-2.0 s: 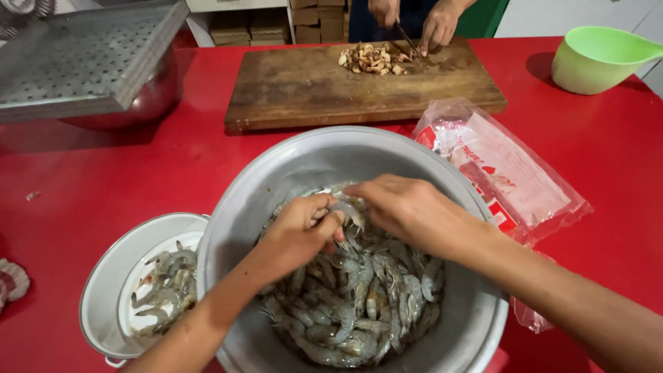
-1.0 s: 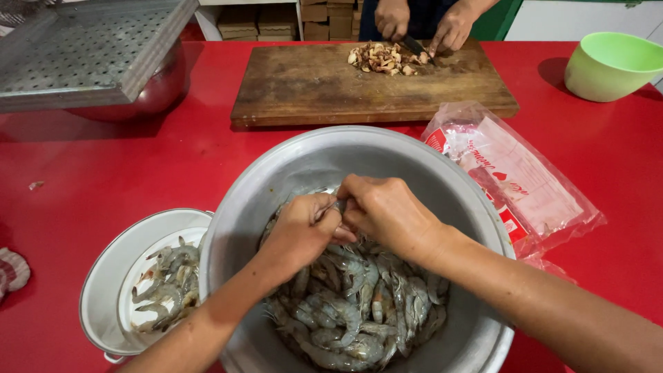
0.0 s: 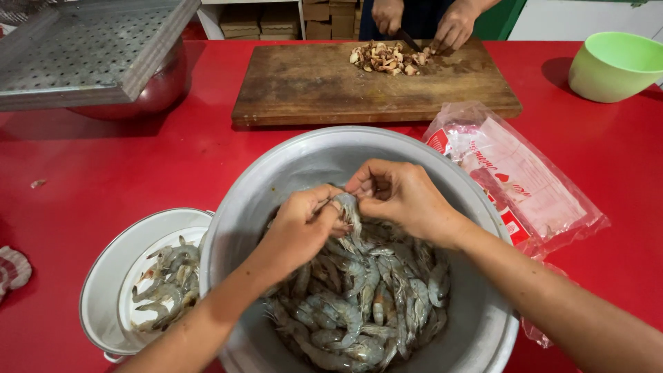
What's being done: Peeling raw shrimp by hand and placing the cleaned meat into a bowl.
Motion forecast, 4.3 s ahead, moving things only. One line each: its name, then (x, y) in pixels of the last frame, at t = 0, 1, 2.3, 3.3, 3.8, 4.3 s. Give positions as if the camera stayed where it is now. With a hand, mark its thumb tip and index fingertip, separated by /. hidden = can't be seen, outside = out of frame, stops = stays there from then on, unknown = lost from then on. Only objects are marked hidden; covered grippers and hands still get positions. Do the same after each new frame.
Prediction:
raw grey shrimp: (348, 207) (346, 199) (346, 193) stops
left hand: (342, 203)/(362, 203) (365, 214)/(347, 206) (376, 217)/(332, 183) (342, 193)/(347, 206) (341, 194)/(351, 203) (354, 195)/(352, 190)
right hand: (359, 203)/(351, 193) (356, 200)/(361, 192) (360, 190)/(360, 183) (358, 199)/(357, 188) (361, 198)/(360, 190) (357, 200)/(365, 180)

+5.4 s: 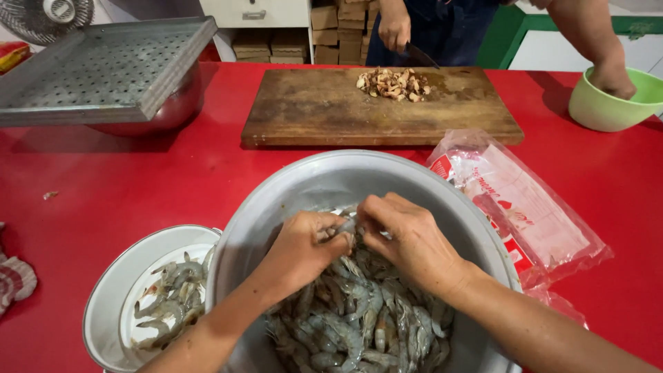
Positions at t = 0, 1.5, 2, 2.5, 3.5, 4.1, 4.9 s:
raw grey shrimp: (348, 226) (347, 225) (353, 228) (358, 226) (351, 218) (350, 226) (355, 208)
left hand: (350, 236)/(350, 233) (342, 225)/(339, 238) (355, 234)/(354, 239) (359, 225)/(366, 234) (360, 230)/(347, 231) (345, 214)/(356, 232) (342, 206)/(353, 228)
right hand: (362, 228)/(370, 230) (358, 231)/(359, 224) (359, 233)/(355, 229) (363, 227)/(356, 222) (360, 228)/(361, 214) (361, 226)/(361, 220) (337, 214)/(334, 212)

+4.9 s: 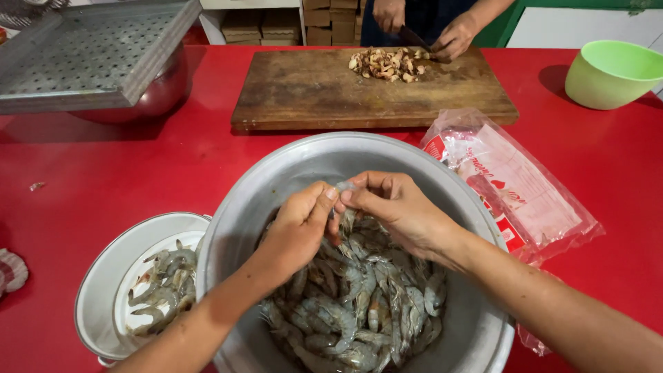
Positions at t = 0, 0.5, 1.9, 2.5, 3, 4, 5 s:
raw grey shrimp: (346, 191) (355, 191) (334, 182) (338, 192) (351, 213) (165, 265) hidden
left hand: (333, 189)/(345, 212) (344, 198)/(351, 225) (317, 178)/(326, 203) (321, 188)/(330, 210) (339, 216)/(345, 236) (148, 254)/(135, 263) (291, 289)/(273, 274)
right hand: (327, 197)/(324, 195) (347, 201)/(344, 197) (356, 221)/(362, 232) (590, 195)/(559, 198) (514, 219)/(516, 211) (570, 233)/(555, 223) (319, 244)/(326, 249)

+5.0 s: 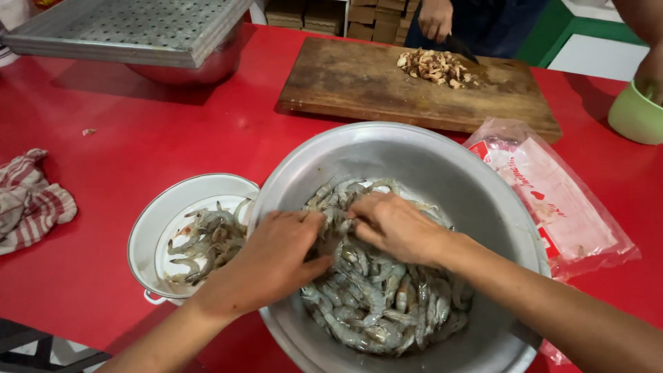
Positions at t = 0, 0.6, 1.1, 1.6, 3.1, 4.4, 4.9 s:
raw grey shrimp: (337, 226) (370, 194) (380, 196) (378, 199) (376, 197) (371, 190) (370, 188)
left hand: (330, 261)/(315, 245) (376, 202)/(370, 213) (376, 206)/(377, 204) (367, 210)/(369, 205) (387, 206)/(380, 196) (390, 201)/(381, 200) (390, 202)/(386, 201)
right hand: (357, 226)/(363, 232) (381, 206)/(375, 187) (393, 195)/(387, 201) (389, 201)/(388, 200) (387, 204)/(391, 198) (393, 200)/(392, 183) (396, 203)/(395, 185)

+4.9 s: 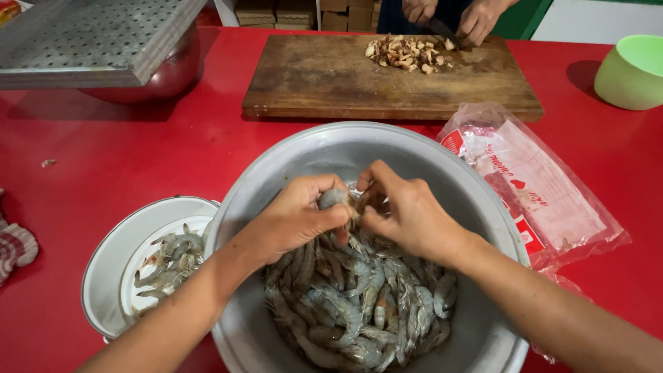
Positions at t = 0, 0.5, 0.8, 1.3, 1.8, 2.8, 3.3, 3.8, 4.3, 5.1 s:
raw grey shrimp: (336, 200) (335, 207) (340, 207) (342, 211) (331, 203) (338, 209) (339, 209) (347, 212) (339, 201) (339, 206)
left hand: (356, 214)/(354, 213) (351, 216)/(342, 208) (340, 213)/(339, 197) (341, 222)/(339, 208) (317, 193)/(322, 191) (327, 206)/(330, 205) (328, 216)/(338, 203) (336, 214)/(339, 226) (342, 220)/(345, 210) (337, 222)/(332, 220)
right hand: (366, 213)/(364, 192) (349, 218)/(348, 209) (346, 218)/(349, 215) (352, 217)/(367, 220) (363, 235)/(357, 237) (604, 275)/(572, 273) (534, 225)/(539, 237) (578, 243)/(573, 227) (334, 206)/(355, 206) (342, 225)/(355, 214)

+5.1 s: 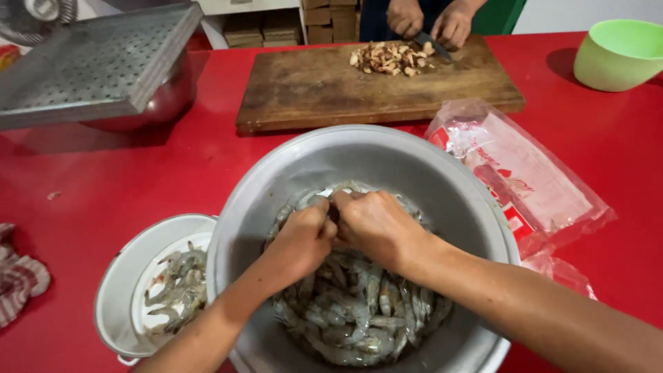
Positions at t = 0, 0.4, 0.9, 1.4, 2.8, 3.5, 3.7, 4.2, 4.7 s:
raw grey shrimp: (333, 212) (334, 209) (332, 210) (331, 210) (333, 199) (329, 198) (333, 202) (329, 198) (323, 192)
left hand: (332, 229)/(328, 227) (338, 221)/(332, 221) (338, 209)/(338, 212) (328, 207)/(337, 210) (326, 204)/(335, 204) (325, 199)/(332, 199) (334, 201)/(340, 197) (334, 195)/(338, 195) (339, 199)/(337, 198)
right hand: (337, 230)/(348, 219) (341, 230)/(347, 215) (341, 221)/(345, 214) (336, 212)/(341, 205) (336, 206)/(342, 196) (340, 206)/(342, 195) (349, 200)/(346, 194) stops

